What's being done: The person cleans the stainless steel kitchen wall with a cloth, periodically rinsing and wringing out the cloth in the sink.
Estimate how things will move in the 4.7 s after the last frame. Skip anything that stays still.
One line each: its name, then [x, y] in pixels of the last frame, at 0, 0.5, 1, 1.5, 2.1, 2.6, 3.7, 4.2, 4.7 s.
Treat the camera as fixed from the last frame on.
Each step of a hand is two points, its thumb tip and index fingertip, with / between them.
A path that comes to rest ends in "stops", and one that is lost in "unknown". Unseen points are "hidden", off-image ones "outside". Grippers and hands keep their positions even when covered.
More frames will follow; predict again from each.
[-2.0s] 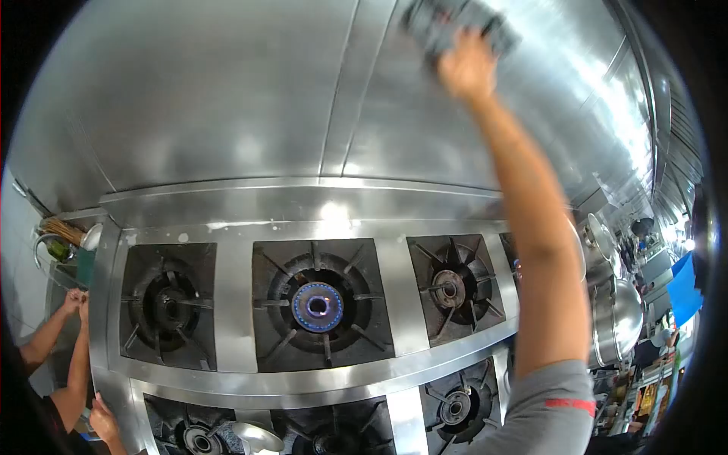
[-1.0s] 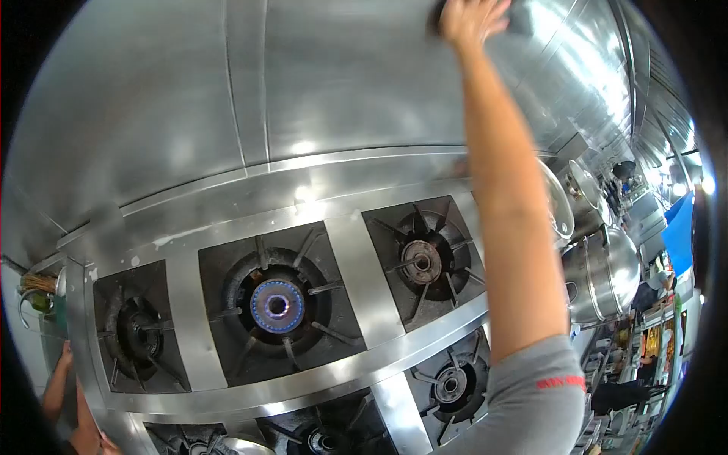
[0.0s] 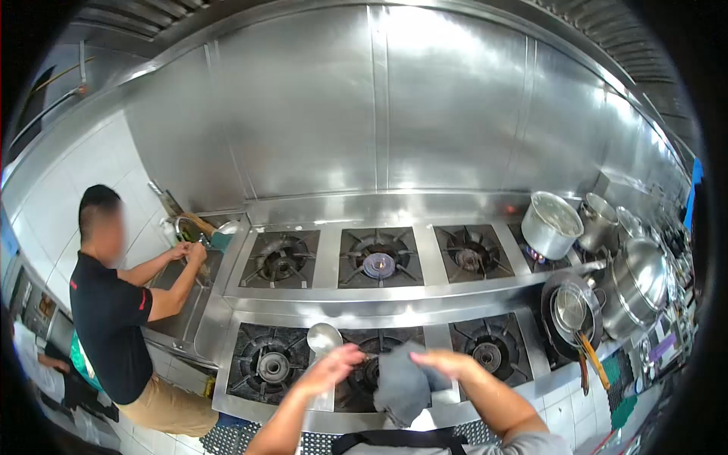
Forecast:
gray cleaning cloth: [405, 383] [461, 409] [551, 395] [533, 308] [483, 217] [415, 62] [435, 41] [481, 49] [519, 63]
left hand: [349, 364]/[355, 344] [480, 398]/[472, 392] [502, 407]/[498, 395] [362, 369]/[363, 373] [336, 266]/[323, 261] [339, 269]/[323, 258] [332, 272]/[317, 263] stops
right hand: [410, 351]/[400, 357] [507, 397]/[503, 396] [564, 382]/[548, 379] [550, 287]/[527, 284] [498, 197]/[479, 195] [396, 64]/[407, 46] [428, 29]/[441, 14] [470, 35]/[480, 21] [510, 60]/[524, 53]

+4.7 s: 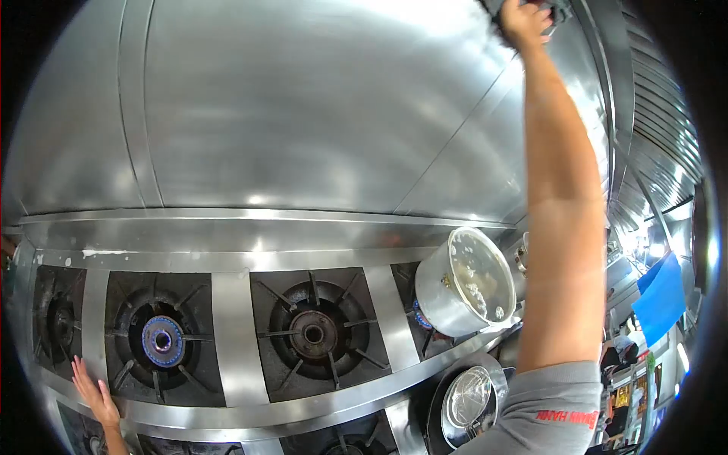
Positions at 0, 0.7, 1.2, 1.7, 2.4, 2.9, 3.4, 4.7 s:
gray cleaning cloth: [526, 14] [510, 44] [412, 198] [479, 43] outside [376, 142] [126, 89] outside
right hand: outside/[541, 5] [513, 14]/[530, 31] [409, 187]/[409, 197] [464, 3]/outside outside [378, 152]/[376, 123] [100, 103]/[97, 62] unknown

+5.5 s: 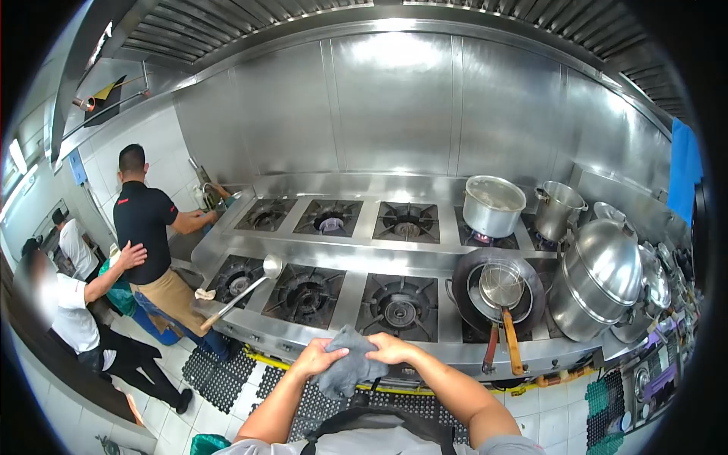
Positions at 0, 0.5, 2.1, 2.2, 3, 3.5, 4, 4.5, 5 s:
gray cleaning cloth: [350, 362] [357, 375] hidden hidden [445, 109] [379, 176] [374, 266] [357, 345] [366, 334]
right hand: [366, 356]/[360, 347] [386, 362]/[377, 361] unknown

